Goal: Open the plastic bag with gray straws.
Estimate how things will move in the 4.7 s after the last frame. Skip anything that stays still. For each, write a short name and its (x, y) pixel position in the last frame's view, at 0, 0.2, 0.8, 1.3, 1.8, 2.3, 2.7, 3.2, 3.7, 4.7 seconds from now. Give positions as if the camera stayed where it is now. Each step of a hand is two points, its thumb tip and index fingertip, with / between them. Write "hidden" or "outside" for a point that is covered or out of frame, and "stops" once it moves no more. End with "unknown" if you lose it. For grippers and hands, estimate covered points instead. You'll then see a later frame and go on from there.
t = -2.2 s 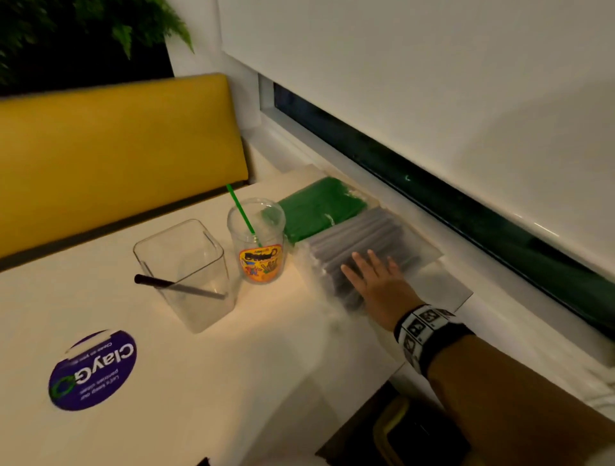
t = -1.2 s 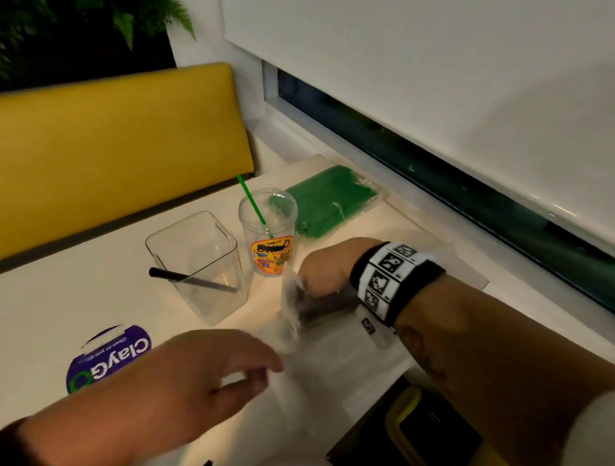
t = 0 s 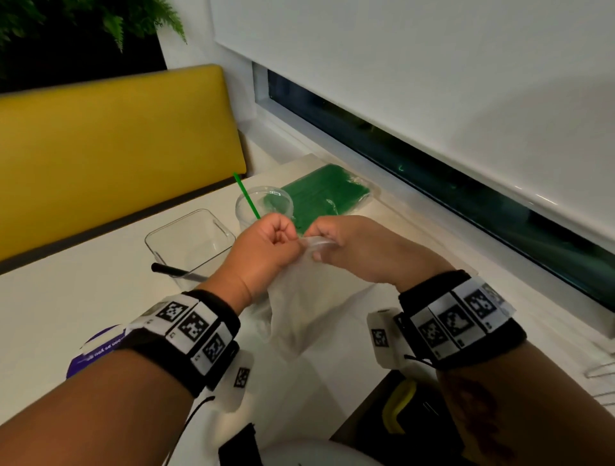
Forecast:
translucent plastic bag: (307, 298) (303, 302) (302, 336) (304, 343) (299, 331) (296, 327) (290, 326) (283, 348) (282, 345) (270, 362)
left hand: (303, 244)/(298, 243) (280, 264)/(284, 248) (273, 260)/(272, 260) (276, 306)/(271, 290) (281, 285)/(267, 281) (283, 277)/(265, 284) (291, 270)/(298, 288) (289, 292)/(276, 310) (288, 332)/(272, 319) (278, 281)/(284, 289)
right hand: (312, 254)/(311, 250) (308, 252)/(301, 252) (275, 293)/(276, 279) (283, 307)/(272, 281) (267, 282)/(263, 272) (293, 264)/(289, 266) (308, 259)/(303, 266) (292, 283)/(289, 281) (344, 258)/(334, 253) (301, 312)/(288, 293)

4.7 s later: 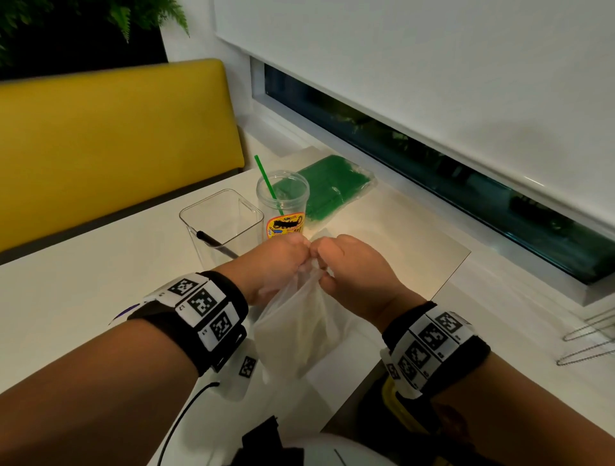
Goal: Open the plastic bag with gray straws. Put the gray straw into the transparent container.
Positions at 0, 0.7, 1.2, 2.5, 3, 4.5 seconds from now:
translucent plastic bag: (303, 322) (328, 308) (339, 306) (323, 306) (321, 308) (294, 330)
left hand: (307, 250)/(310, 258) (321, 256)/(304, 262) (324, 305)/(330, 296) (303, 288)/(310, 265) (290, 358)/(309, 277) (274, 338)/(284, 291)
right hand: (330, 276)/(316, 260) (389, 278)/(349, 254) (376, 259)/(368, 260) (347, 331)/(331, 273) (351, 368)/(322, 288) (211, 152)/(219, 146)

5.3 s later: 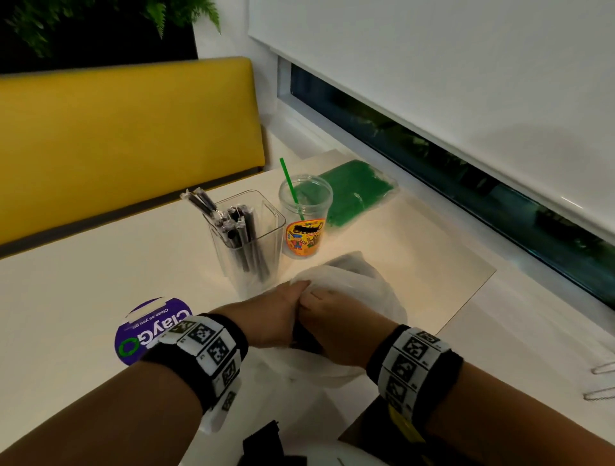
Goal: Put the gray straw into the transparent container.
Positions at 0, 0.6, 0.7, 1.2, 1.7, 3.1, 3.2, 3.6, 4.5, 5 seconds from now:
translucent plastic bag: (341, 307) (333, 308) (333, 307) (313, 345) (313, 345) (338, 307) (342, 308) (338, 316) (335, 341) (326, 341)
bundle of wrapped gray straws: (235, 235) (235, 235) (235, 235) (235, 235) (227, 225) hidden hidden hidden hidden hidden
bundle of wrapped gray straws: hidden (307, 335) (307, 334) (359, 193) (276, 157) (269, 224) (269, 224) hidden hidden hidden
bundle of wrapped gray straws: hidden hidden hidden hidden hidden hidden hidden (300, 343) (300, 314) (352, 96)
left hand: (315, 339)/(316, 284) (275, 369)/(304, 293) (274, 369)/(301, 289) (294, 294)/(274, 288) (272, 240)/(191, 192) (318, 357)/(283, 292) (313, 358)/(281, 297) (292, 328)/(294, 300) (283, 319)/(286, 312) (279, 232)/(187, 193)
right hand: (312, 331)/(303, 315) (312, 322)/(300, 307) (306, 325)/(296, 314) (324, 180)/(328, 177) (245, 147)/(254, 137) (305, 365)/(295, 335) (306, 369)/(291, 335) (292, 348)/(286, 329) (303, 334)/(292, 321) (320, 75)/(339, 59)

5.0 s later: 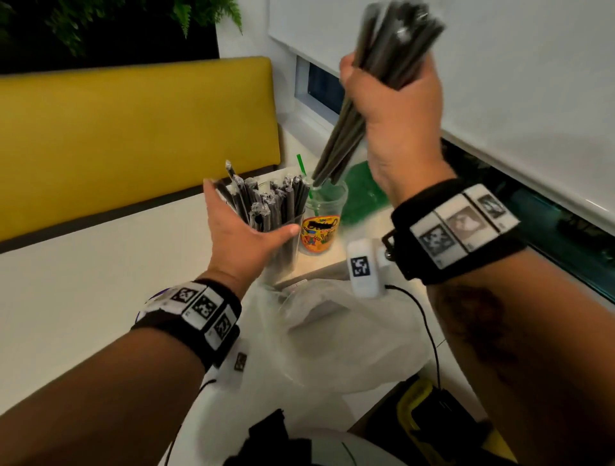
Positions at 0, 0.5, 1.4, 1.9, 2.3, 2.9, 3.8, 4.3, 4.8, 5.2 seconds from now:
translucent plastic bag: (346, 331) (346, 331) (346, 331) (354, 303) (358, 304) (368, 300) (348, 322) (353, 236) (360, 306) (360, 306)
bundle of wrapped gray straws: (373, 91) (267, 106) hidden hidden hidden hidden hidden hidden hidden hidden
bundle of wrapped gray straws: hidden hidden hidden hidden hidden hidden (320, 308) (426, 125) (296, 131) (291, 120)
left hand: (294, 226)/(208, 185) (269, 232)/(214, 175) (273, 227)/(207, 173) (311, 337)/(309, 278) (316, 285)/(307, 287) (331, 275)/(331, 269) (302, 303)/(299, 282) (314, 274)/(280, 229) (281, 230)/(203, 178) (280, 228)/(221, 174)
right hand: (342, 71)/(362, 55) (232, 106)/(244, 84) (237, 168)/(234, 145) (324, 331)/(319, 320) (327, 343)/(313, 304) (328, 310)/(321, 285) (323, 321)/(320, 308) (420, 83)/(429, 81) (260, 103)/(274, 104) (265, 87)/(275, 88)

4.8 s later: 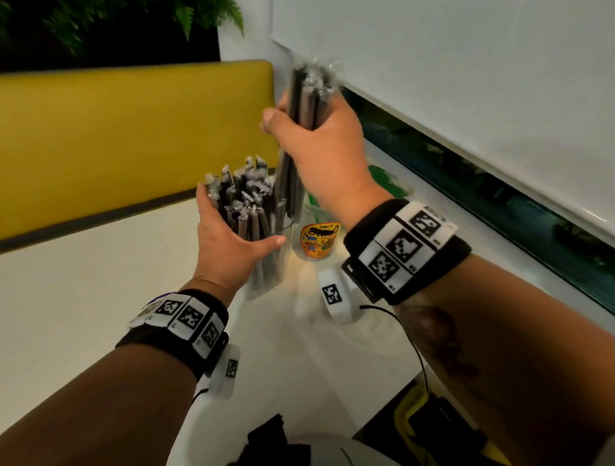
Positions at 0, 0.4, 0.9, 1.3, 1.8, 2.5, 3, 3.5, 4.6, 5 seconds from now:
translucent plastic bag: (365, 317) (365, 317) (365, 317) (365, 317) (365, 317) (365, 317) (387, 286) (379, 301) (377, 314) (370, 316)
bundle of wrapped gray straws: (302, 139) (297, 129) (286, 161) (273, 195) hidden hidden hidden hidden hidden hidden
left hand: (283, 237)/(204, 184) (282, 236)/(223, 179) (280, 239)/(232, 186) (280, 237)/(236, 185) (301, 219)/(212, 165) (316, 218)/(250, 159) (334, 297)/(336, 288) (340, 288)/(330, 282) (341, 300)/(316, 278) (337, 305)/(339, 291)
right hand: (266, 111)/(280, 112) (271, 95)/(281, 96) (260, 142)/(271, 145) (241, 107)/(277, 47) (340, 128)/(321, 113) (306, 143)/(288, 144) (373, 312)/(353, 297) (352, 327)/(348, 316) (335, 312)/(342, 306) (351, 306)/(347, 297)

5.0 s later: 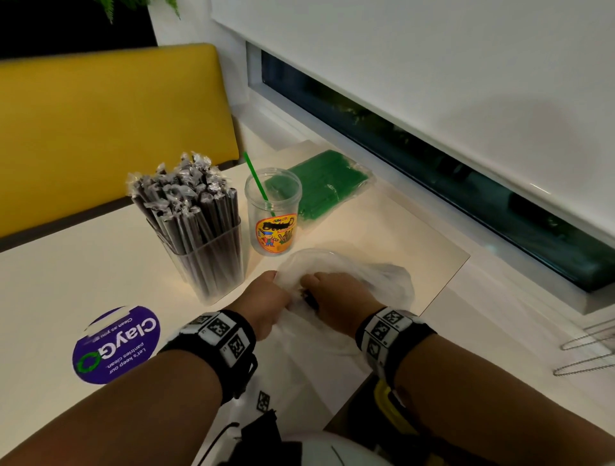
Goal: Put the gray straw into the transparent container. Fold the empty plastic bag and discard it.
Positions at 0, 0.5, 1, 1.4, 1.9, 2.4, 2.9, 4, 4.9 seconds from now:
translucent plastic bag: (332, 307) (320, 320) (308, 328) (308, 328) (308, 328) (308, 328) (345, 318) (359, 302) (354, 288)
bundle of wrapped gray straws: (309, 299) (314, 255) (299, 79) (200, 98) (213, 165) hidden hidden hidden hidden
left hand: (299, 300)/(301, 284) (280, 279)/(271, 281) (231, 211)/(112, 160) (224, 229)/(108, 181) (224, 228)/(120, 180) (225, 226)/(107, 173) (388, 290)/(361, 316) (336, 261)/(340, 280) (313, 311)/(283, 260)
right hand: (313, 299)/(309, 290) (291, 278)/(296, 271) (262, 40)/(274, 40) (155, 67)/(159, 66) (157, 110)/(228, 26) (227, 117)/(226, 92) (382, 303)/(378, 276) (399, 259)/(409, 283) (417, 243)/(409, 233)

